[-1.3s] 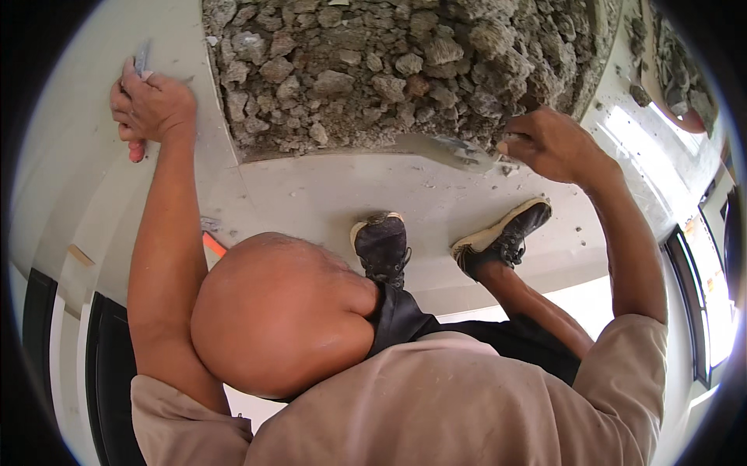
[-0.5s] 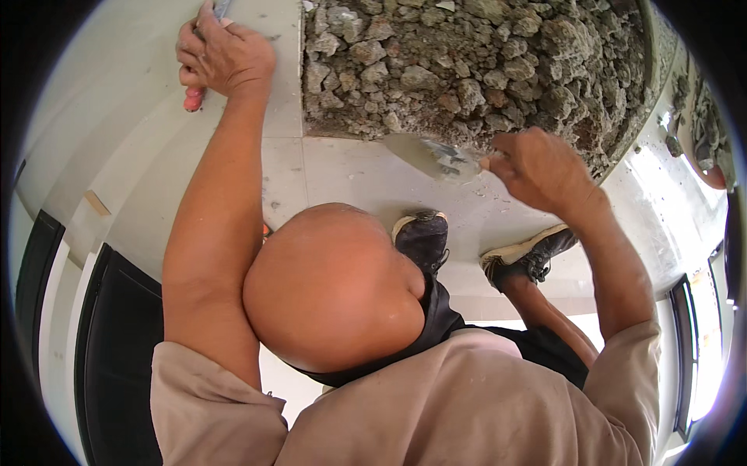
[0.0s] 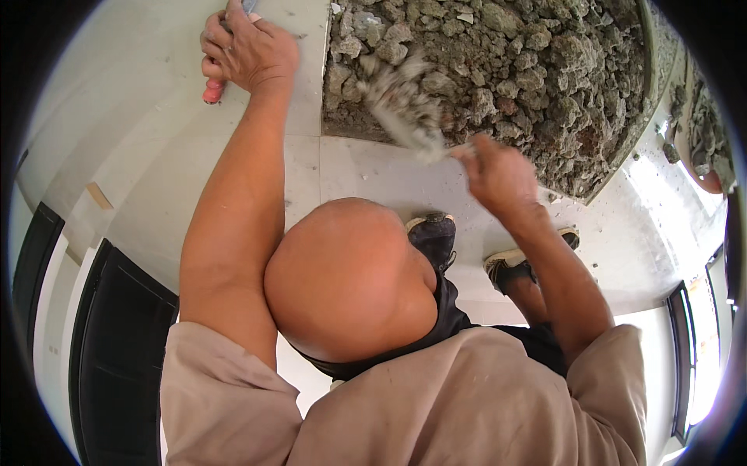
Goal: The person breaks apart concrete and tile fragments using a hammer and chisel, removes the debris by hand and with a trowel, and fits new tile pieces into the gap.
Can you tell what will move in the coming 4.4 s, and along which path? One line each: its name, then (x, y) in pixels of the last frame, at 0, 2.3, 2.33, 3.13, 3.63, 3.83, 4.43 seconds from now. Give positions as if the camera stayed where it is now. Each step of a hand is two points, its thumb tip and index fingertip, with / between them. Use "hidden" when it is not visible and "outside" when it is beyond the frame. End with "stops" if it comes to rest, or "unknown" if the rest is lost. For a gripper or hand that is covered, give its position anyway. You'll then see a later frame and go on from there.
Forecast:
metal trowel with wooden handle: (414, 134) (568, 216) (566, 209) (587, 153) (485, 169) (498, 135) (401, 145)
right hand: (462, 152)/(481, 154) (598, 227)/(598, 242) (597, 223)/(597, 240) (620, 160)/(621, 170) (532, 186)/(533, 195) (538, 152)/(537, 172) (426, 132)/(435, 155)

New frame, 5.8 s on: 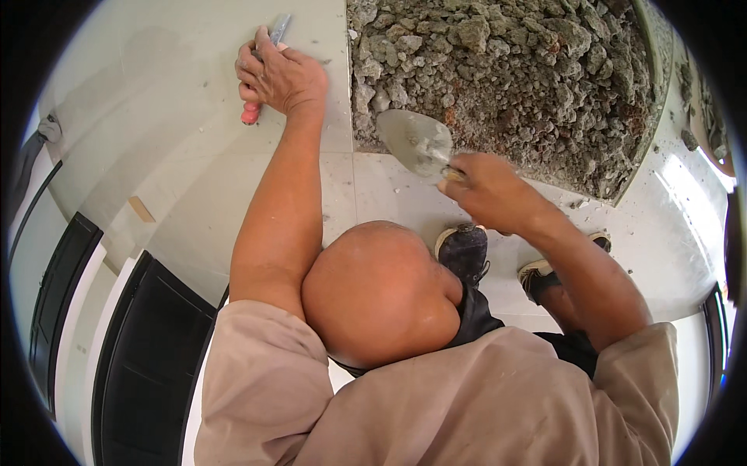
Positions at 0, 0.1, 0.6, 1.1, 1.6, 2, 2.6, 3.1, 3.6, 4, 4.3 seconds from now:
metal trowel with wooden handle: (425, 149) (416, 145) (419, 158) (413, 143) (424, 133) (415, 145) (460, 75) (463, 96) (459, 90) (479, 122) (453, 99)
steel chisel with red grip: (265, 70) (268, 66) (264, 70) (265, 70) (264, 68) (267, 66) (264, 72) (268, 69) (267, 70) (261, 80) (228, 152)
left hand: (286, 47)/(264, 31) (288, 45)/(267, 29) (284, 45)/(263, 30) (285, 47)/(265, 31) (286, 46)/(265, 29) (287, 45)/(268, 29) (283, 47)/(263, 32) (287, 47)/(267, 31) (286, 45)/(271, 27) (276, 67)/(271, 47) (239, 142)/(225, 130)
right hand: (443, 187)/(451, 186) (431, 175)/(445, 174) (455, 178)/(450, 193) (417, 195)/(427, 190) (451, 162)/(458, 181) (426, 175)/(436, 195) (461, 124)/(461, 93) (368, 114)/(374, 99) (458, 134)/(456, 114) (529, 144)/(532, 130) (488, 150)/(491, 145)

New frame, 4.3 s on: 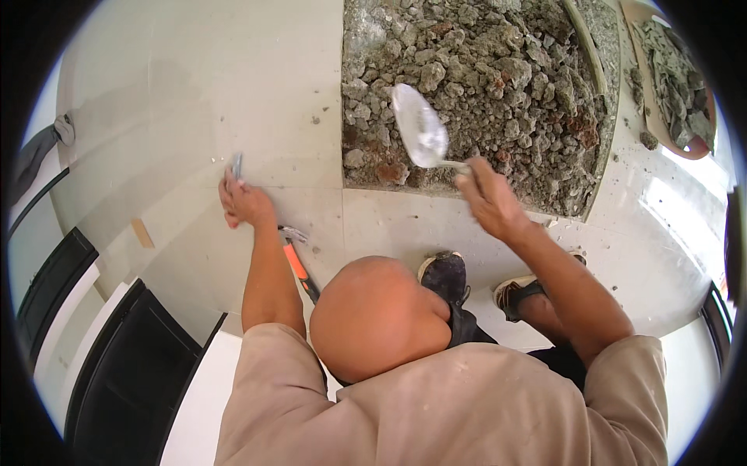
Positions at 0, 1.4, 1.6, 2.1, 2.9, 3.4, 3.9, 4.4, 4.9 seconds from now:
metal trowel with wooden handle: (428, 140) (439, 153) stops
steel chisel with red grip: (235, 184) (240, 200) (239, 199) (199, 187) (242, 93) outside outside outside outside
hatchet with wooden handle: (586, 41) (581, 16) (580, 19) (584, 101) (519, 206) (490, 182) (447, 75) outside outside
left hand: (245, 177)/(234, 164) (243, 187)/(228, 183) (243, 185)/(228, 181) (213, 187)/(205, 176) (439, 170)/(458, 151) outside outside outside outside
right hand: (459, 179)/(462, 177) (593, 63)/(615, 63) (585, 60)/(600, 59) (518, 119)/(527, 132) (460, 194)/(470, 199) (474, 206)/(477, 200) (460, 106)/(463, 112) (370, 24)/(405, 21) outside

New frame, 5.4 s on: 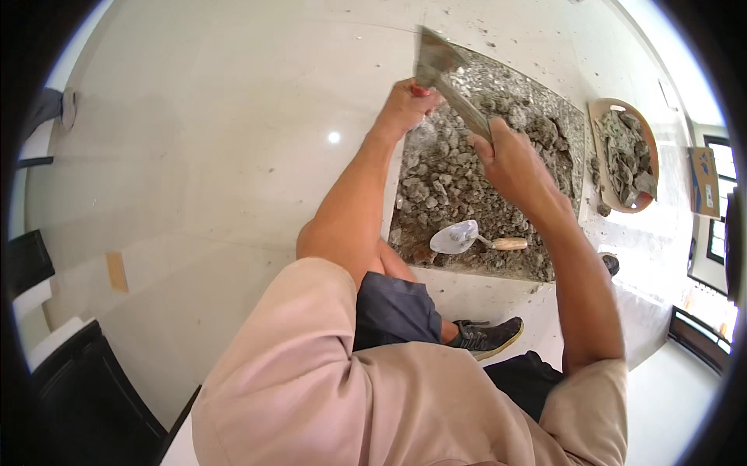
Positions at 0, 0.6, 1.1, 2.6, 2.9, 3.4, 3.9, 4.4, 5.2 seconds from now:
steel chisel with red grip: (419, 94) (406, 88) (406, 93) (439, 73) (437, 73) (428, 75) (430, 79) (404, 72) (423, 46)
hatchet with wooden handle: (460, 101) (461, 71) (463, 70) (531, 195) (599, 123) (592, 68) (611, 89) (543, 172) (643, 110)
left hand: (449, 98)/(435, 103) (437, 101)/(424, 103) (434, 99)/(422, 105) (467, 77)/(449, 81) (464, 87)/(446, 88) (454, 90)/(436, 89) (449, 91)/(431, 89) (425, 56)/(412, 61) (449, 51)/(435, 54)
right hand: (498, 125)/(509, 131) (486, 104)/(489, 113) (495, 103)/(503, 119) (524, 213)/(517, 229) (599, 144)/(575, 148) (591, 93)/(571, 106) (578, 100)/(558, 110) (533, 195)/(527, 209) (644, 121)/(618, 131)

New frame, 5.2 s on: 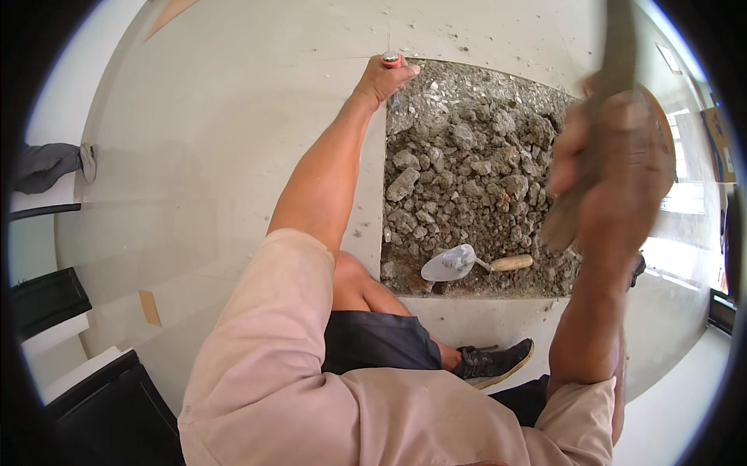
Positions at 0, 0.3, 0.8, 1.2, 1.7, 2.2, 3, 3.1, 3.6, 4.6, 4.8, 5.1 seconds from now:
steel chisel with red grip: (392, 70) (398, 68) (389, 70) (400, 66) (403, 67) (394, 65) (391, 78) (403, 73) (395, 70) (388, 71) (393, 87) (399, 88)
hatchet with wooden handle: (614, 82) (439, 78) (434, 75) (576, 18) (551, 20) (542, 112) (556, 161) (553, 150) (532, 15) (572, 158) (579, 176) (549, 152)
left hand: (420, 68)/(407, 75) (422, 68)/(408, 73) (422, 68)/(408, 73) (424, 65)/(410, 69) (422, 72)/(409, 75) (416, 51)/(410, 63) (406, 51)/(395, 62) (418, 49)/(406, 59) (426, 57)/(414, 64) (406, 66)/(398, 77) (401, 61)/(394, 68) (411, 55)/(407, 59)
right hand: (617, 99)/(586, 124) (459, 99)/(473, 113) (459, 88)/(475, 102) (484, 58)/(506, 57) (489, 65)/(491, 68) (534, 138)/(531, 162) (554, 188)/(539, 206) (550, 179)/(535, 197) (512, 30)/(502, 56) (564, 192)/(553, 209) (568, 205)/(555, 217) (548, 179)/(534, 193)

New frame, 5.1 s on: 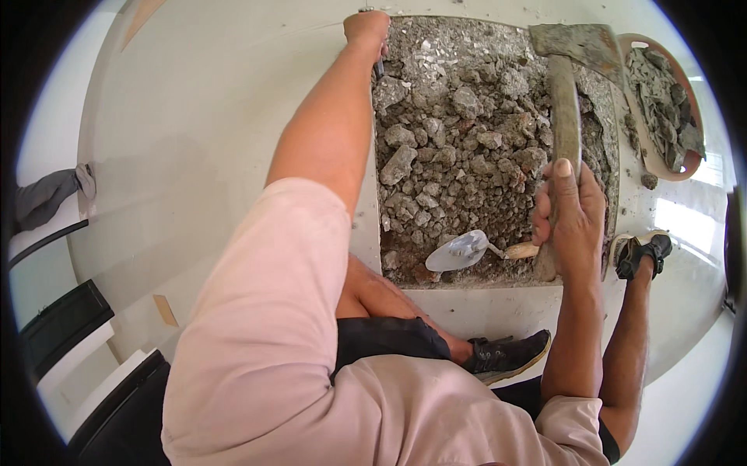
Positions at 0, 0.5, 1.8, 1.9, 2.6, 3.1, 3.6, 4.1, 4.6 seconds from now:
metal trowel with wooden handle: (473, 249) (473, 249) (473, 249) (473, 249) (474, 252) (505, 200) (418, 142) (408, 131) (406, 121)
steel chisel with red grip: (377, 56) (456, 127) (299, 111) (295, 113) (323, 103) (315, 144) stops
hatchet with wooden handle: (566, 126) (594, 173) (514, 127) (514, 112) (511, 126) stops
left hand: (387, 17)/(384, 21) (471, 105)/(457, 121) (259, 78)/(267, 93) (258, 79)/(265, 92) (339, 99)/(317, 102) (393, 134)/(385, 116) (267, 179)/(259, 157) (273, 186)/(261, 161) (272, 187)/(261, 163)
right hand: (565, 161)/(548, 176) (585, 211)/(565, 218) (504, 162)/(521, 136) (474, 151)/(483, 116) (504, 261)/(505, 248) (489, 264)/(496, 249) (418, 180)/(420, 163) (415, 168)/(419, 152) (410, 146)/(413, 132)

